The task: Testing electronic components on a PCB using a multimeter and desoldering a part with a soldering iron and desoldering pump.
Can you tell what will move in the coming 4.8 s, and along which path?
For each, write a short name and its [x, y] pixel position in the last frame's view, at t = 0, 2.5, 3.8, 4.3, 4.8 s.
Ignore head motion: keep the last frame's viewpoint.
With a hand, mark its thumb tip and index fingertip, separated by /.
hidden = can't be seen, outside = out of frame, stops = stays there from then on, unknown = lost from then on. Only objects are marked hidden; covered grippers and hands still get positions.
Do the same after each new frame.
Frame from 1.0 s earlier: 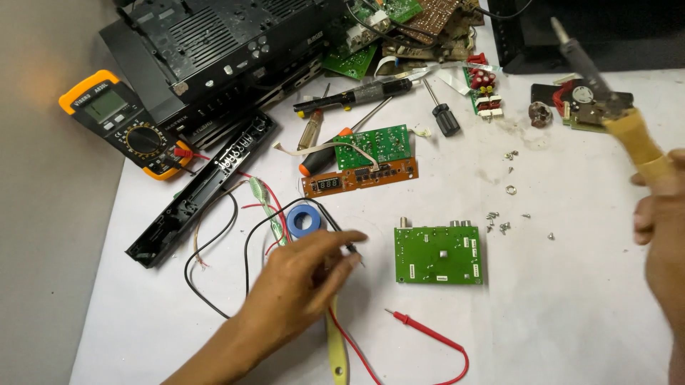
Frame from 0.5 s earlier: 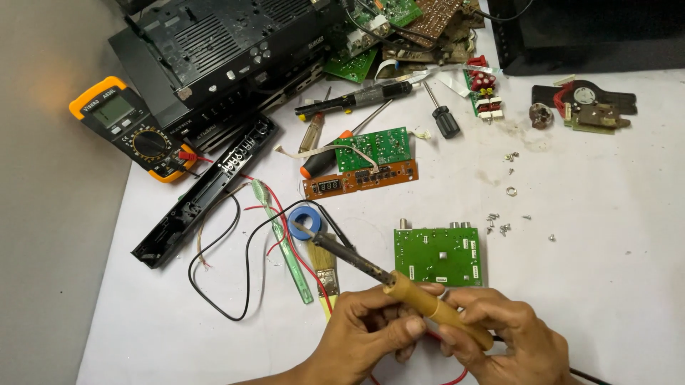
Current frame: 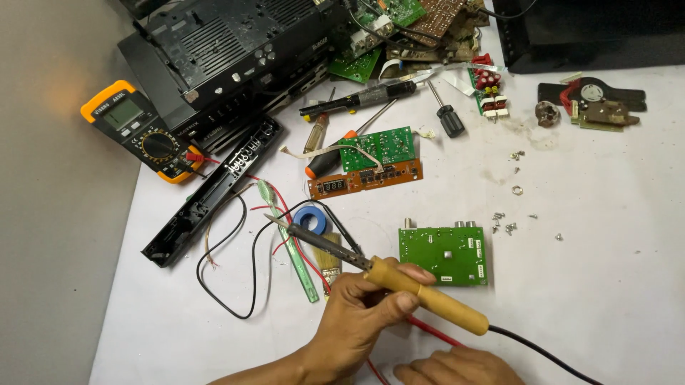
soldering iron with wooden handle: [381, 273] [639, 195] [633, 211] [613, 225] [543, 252]
left hand: [417, 298]/[427, 291] [255, 194]/[258, 183] [363, 274]/[368, 271] [399, 318]/[400, 318] [396, 310]/[401, 309]
right hand: outside/[408, 373] [655, 215]/[655, 221] [661, 218]/[653, 221] [655, 229]/[638, 224] [575, 258]/[577, 248]

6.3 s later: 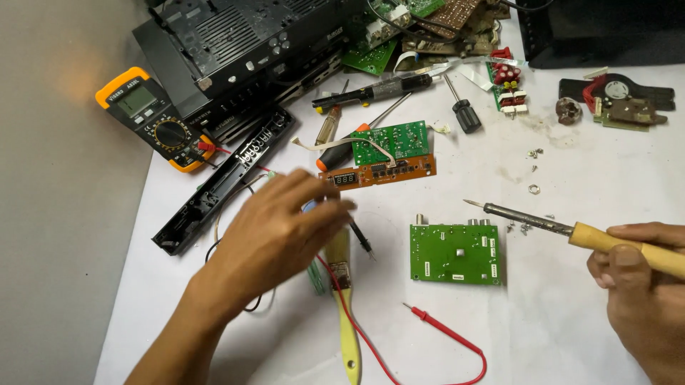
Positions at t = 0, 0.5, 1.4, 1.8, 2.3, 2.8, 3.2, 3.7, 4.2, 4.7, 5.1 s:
soldering iron with wooden handle: [583, 235] [591, 232] [598, 227] [594, 228] [597, 227] [581, 245] [531, 266] [534, 270] [530, 268] stops
black and yellow desoldering pump: [372, 93] [374, 93] [307, 154] [331, 164] [324, 151] [328, 152] [317, 189] [313, 193] [308, 187] [317, 184] [326, 183]
left hand: [351, 217]/[348, 210] [354, 101]/[355, 92] [191, 92]/[315, 122] [297, 119]/[329, 143] [306, 120]/[319, 110] [322, 118]/[311, 86] [314, 173]/[301, 137] [310, 180]/[301, 159] [319, 179]/[315, 166] [335, 186]/[322, 162] [344, 190]/[334, 165]
right hand: [629, 239]/[618, 238] [630, 231]/[624, 236] [640, 225]/[634, 225] [639, 229]/[628, 229] [647, 230]/[633, 230] [628, 248]/[620, 243] [554, 278]/[563, 264] [555, 278]/[560, 273] [550, 278]/[564, 267] stops

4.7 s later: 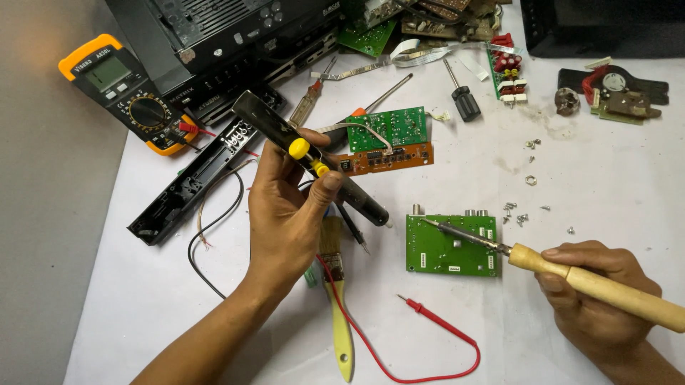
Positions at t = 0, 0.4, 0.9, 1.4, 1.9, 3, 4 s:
soldering iron with wooden handle: [524, 257] [524, 257] [524, 258] [621, 207] outside [674, 149] [534, 246]
black and yellow desoldering pump: [319, 167] [329, 166] [334, 168] [326, 165] [324, 168] [325, 167] [337, 174]
left hand: [337, 170]/[322, 144] [348, 175]/[335, 147] [348, 175]/[340, 150] [340, 170]/[332, 146] [337, 173]/[330, 150] [337, 174]/[330, 151] [351, 180]/[346, 159]
right hand: [545, 270]/[561, 255] [545, 271]/[559, 256] [545, 271]/[558, 257] [662, 225]/[656, 214] outside outside [559, 252]/[563, 243]

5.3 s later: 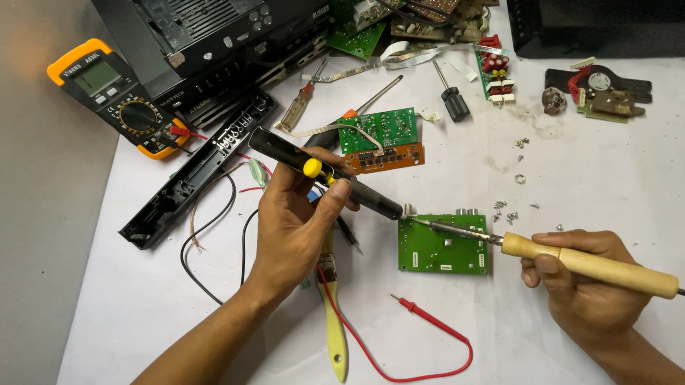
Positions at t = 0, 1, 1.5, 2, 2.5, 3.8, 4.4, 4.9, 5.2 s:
left hand: [345, 185]/[337, 164] [346, 184]/[338, 163] [345, 184]/[339, 163] [345, 185]/[339, 164] [346, 184]/[340, 164] [348, 185]/[340, 167] [340, 182]/[332, 164] [348, 186]/[340, 165] [358, 191]/[349, 169]

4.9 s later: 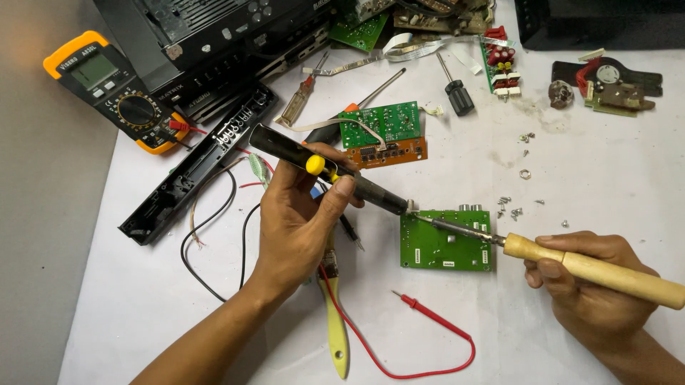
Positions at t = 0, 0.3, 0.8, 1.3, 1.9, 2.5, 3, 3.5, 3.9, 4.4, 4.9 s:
soldering iron with wooden handle: [521, 246] [520, 246] [520, 246] [517, 245] [517, 245] [554, 245] [536, 240] [532, 249] stops
black and yellow desoldering pump: [333, 173] [341, 177] [345, 178] [348, 178] [348, 179] [320, 176] [281, 156] [316, 189] stops
left hand: [349, 182]/[341, 160] [359, 187]/[350, 165] [362, 188]/[354, 166] [366, 187]/[357, 167] [366, 189]/[359, 169] [333, 180]/[328, 161] [277, 150]/[281, 129] [319, 186]/[314, 158] stops
right hand: [546, 257]/[553, 240] [542, 256]/[553, 241] [540, 258]/[550, 240] [536, 257]/[539, 242] [538, 256]/[539, 241] [591, 249]/[584, 240] [566, 243]/[564, 237] [561, 259]/[565, 245] [561, 262]/[559, 248] stops

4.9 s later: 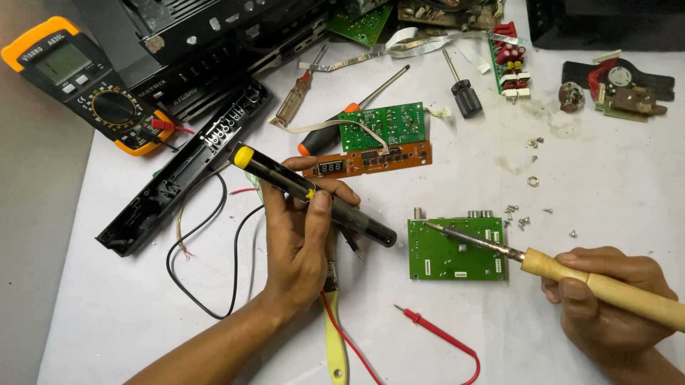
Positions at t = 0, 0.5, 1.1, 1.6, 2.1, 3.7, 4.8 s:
soldering iron with wooden handle: [538, 263] [537, 264] [537, 264] [536, 266] hidden hidden [545, 251]

